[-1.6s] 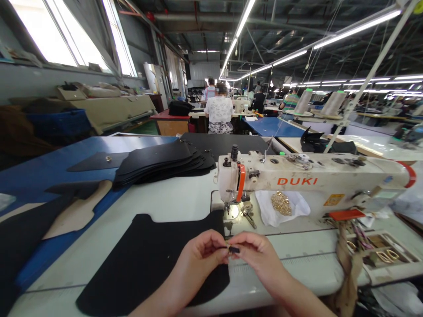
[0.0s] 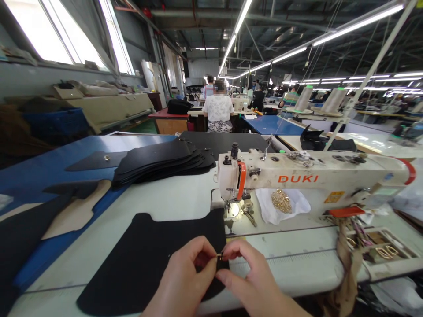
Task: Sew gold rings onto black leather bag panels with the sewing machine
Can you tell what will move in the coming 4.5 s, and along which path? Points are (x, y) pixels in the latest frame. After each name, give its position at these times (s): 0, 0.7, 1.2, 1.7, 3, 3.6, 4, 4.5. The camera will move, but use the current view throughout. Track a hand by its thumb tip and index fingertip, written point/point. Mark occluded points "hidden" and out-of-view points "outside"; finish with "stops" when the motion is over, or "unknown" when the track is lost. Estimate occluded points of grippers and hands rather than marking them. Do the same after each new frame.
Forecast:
black leather bag panel: (153, 259) (153, 259) (153, 259) (153, 259) (159, 260) (160, 263) stops
gold ring: (220, 256) (218, 250) (219, 248) (221, 247) (219, 237) hidden hidden hidden
short black leather strip: (222, 262) (223, 250) (224, 247) (225, 247) (224, 238) (222, 224) (223, 223) (226, 221)
left hand: (214, 261)/(215, 265) (223, 256)/(220, 244) (224, 253)/(220, 250) (224, 250)/(222, 249) (214, 223)/(217, 216) (216, 229)/(220, 219) (221, 224)/(222, 227) (222, 223)/(222, 230)
right hand: (224, 275)/(224, 261) (231, 251)/(228, 259) (228, 253)/(228, 244) (226, 251)/(223, 254) (224, 239)/(228, 242) (222, 222)/(224, 224) (222, 222)/(224, 225) unknown

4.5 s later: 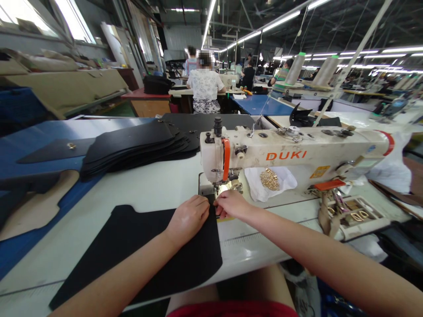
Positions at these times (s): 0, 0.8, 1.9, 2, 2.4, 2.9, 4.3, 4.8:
black leather bag panel: (143, 252) (144, 247) (147, 243) (148, 243) (147, 243) (144, 246) (159, 227) (154, 231)
left hand: (209, 206)/(209, 212) (209, 208)/(210, 213) (207, 207)/(212, 209) (207, 207)/(212, 209) (209, 207)/(213, 210) (210, 208)/(212, 210) (214, 198)/(218, 194) (216, 201)/(219, 202)

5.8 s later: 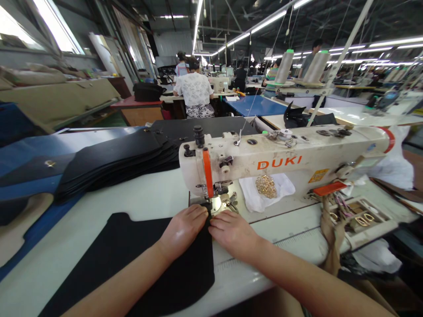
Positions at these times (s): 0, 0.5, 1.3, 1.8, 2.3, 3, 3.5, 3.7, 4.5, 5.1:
black leather bag panel: (133, 264) (140, 256) (143, 256) (143, 258) (143, 258) (142, 256) (143, 256) (143, 258) (140, 256) (141, 252)
left hand: (208, 220)/(208, 221) (209, 211)/(208, 215) (209, 208)/(207, 214) (208, 211)/(211, 209) (208, 217)/(212, 208) (208, 216)/(212, 208) (208, 216)/(212, 208) (208, 216)/(211, 208) (205, 215)/(209, 207) (205, 213)/(210, 205)
right hand: (211, 234)/(212, 235) (214, 224)/(216, 227) (214, 224)/(216, 225) (217, 212)/(214, 210) (217, 212)/(215, 214) (216, 212)/(214, 213) (217, 212)/(215, 212) (217, 213)/(215, 213) (213, 223)/(210, 222) (212, 221)/(210, 219)

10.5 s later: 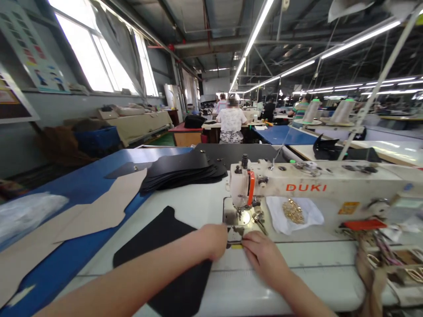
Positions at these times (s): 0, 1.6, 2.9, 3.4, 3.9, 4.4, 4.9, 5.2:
black leather bag panel: (169, 260) (188, 249) (196, 240) stops
short black leather strip: (235, 242) hidden (246, 241) (250, 241) (256, 241) (262, 241) (256, 237) (252, 233)
gold ring: hidden hidden hidden hidden (285, 199) (281, 226) (266, 231) (263, 235)
left hand: (228, 252)/(229, 233) (221, 251)/(223, 228) (243, 242)/(239, 242) unknown
right hand: (246, 247)/(238, 247) (262, 192)/(258, 192) unknown

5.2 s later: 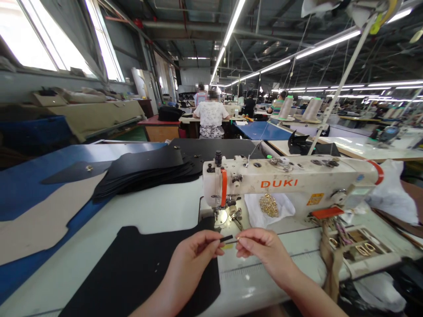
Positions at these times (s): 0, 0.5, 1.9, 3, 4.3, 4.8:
short black leather strip: (226, 239) (227, 247) (206, 260) (210, 256) stops
gold ring: (238, 239) (234, 247) (210, 258) stops
left hand: (222, 242)/(223, 240) (226, 249)/(225, 249) (213, 258)/(205, 260) (207, 260)/(204, 257) (211, 259)/(211, 258) (207, 267)/(209, 266)
right hand: (240, 240)/(236, 241) (237, 247)/(231, 246) (209, 257)/(214, 257) (218, 259)/(213, 265) (216, 259)/(212, 262) (216, 263)/(216, 271)

